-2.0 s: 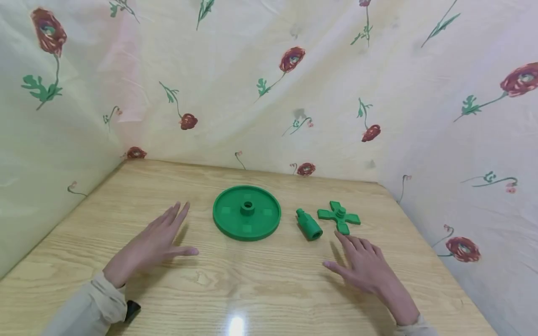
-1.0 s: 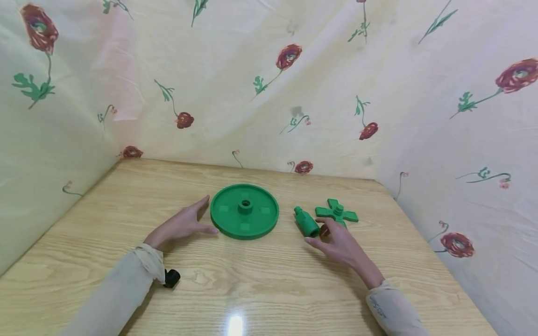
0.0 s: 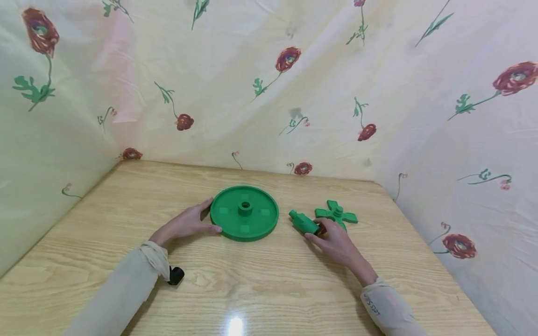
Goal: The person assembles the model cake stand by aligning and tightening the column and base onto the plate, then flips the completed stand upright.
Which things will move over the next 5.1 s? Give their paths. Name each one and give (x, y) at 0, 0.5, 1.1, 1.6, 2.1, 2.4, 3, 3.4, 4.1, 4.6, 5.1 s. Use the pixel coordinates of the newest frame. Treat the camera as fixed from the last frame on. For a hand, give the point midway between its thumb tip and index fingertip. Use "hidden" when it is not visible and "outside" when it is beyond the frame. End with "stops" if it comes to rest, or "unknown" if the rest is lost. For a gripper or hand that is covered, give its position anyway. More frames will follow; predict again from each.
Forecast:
green cylindrical column: (304, 223) (304, 222) (308, 216) (301, 210) (284, 203) (275, 201) (264, 198) (257, 196) (252, 196) stops
right hand: (319, 228) (322, 223) (324, 213) (315, 206) (298, 198) (288, 196) (277, 192) (271, 189) (263, 189) (257, 188) (254, 187)

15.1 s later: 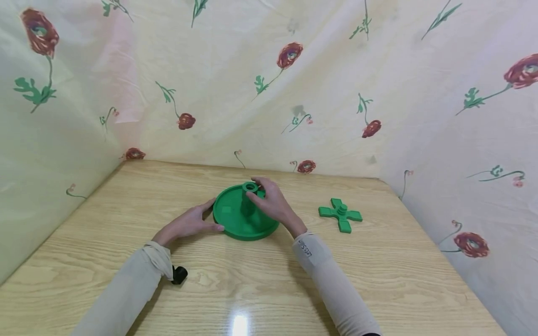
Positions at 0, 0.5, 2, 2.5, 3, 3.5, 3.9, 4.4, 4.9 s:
right hand: (258, 186) (257, 186) (256, 186) (257, 187) (273, 187) (292, 189) (309, 192) (325, 196) (341, 199)

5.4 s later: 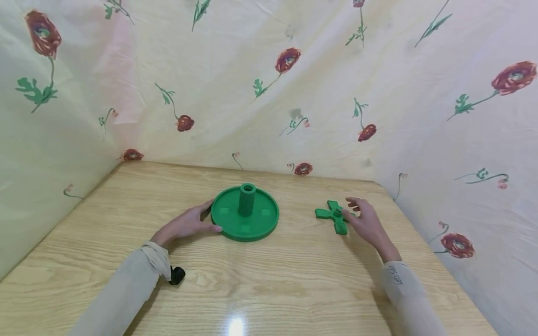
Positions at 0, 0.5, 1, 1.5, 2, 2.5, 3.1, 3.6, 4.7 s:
green cross-shaped base: (337, 216) (337, 216) (337, 216) (336, 216) (335, 216) (335, 215) (331, 209) (323, 203) (297, 201)
right hand: (353, 204) (362, 211) (362, 213) (359, 216) (358, 220) (359, 218) (357, 211) (348, 207) (323, 203)

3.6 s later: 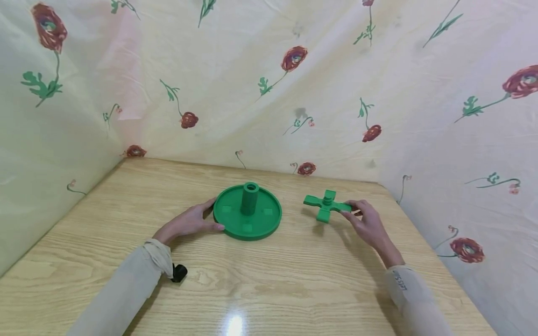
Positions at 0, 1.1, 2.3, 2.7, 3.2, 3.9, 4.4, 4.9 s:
green cross-shaped base: (327, 204) (302, 201) (279, 202) (273, 198) (270, 197) (261, 188) (261, 181) (253, 181)
right hand: (351, 208) (326, 204) (306, 201) (301, 198) (296, 195) (289, 187) (288, 185) (279, 187)

